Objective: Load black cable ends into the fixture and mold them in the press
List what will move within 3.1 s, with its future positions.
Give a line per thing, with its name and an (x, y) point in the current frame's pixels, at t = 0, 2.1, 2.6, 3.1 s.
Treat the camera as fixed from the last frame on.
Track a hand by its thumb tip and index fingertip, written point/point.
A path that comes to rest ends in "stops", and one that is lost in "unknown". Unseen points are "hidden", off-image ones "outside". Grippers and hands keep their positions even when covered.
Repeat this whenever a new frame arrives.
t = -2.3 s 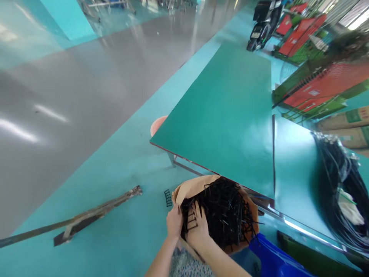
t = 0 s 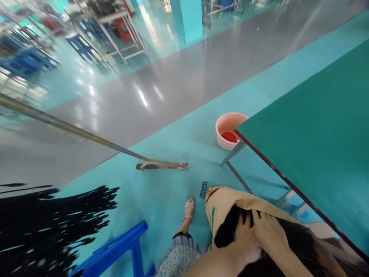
black ladder-shaped plastic runner: (204, 189) (204, 189) (202, 186) (234, 226)
left hand: (266, 248)/(269, 222) (201, 188)/(203, 186) (202, 184)/(202, 186) (232, 251)/(229, 262)

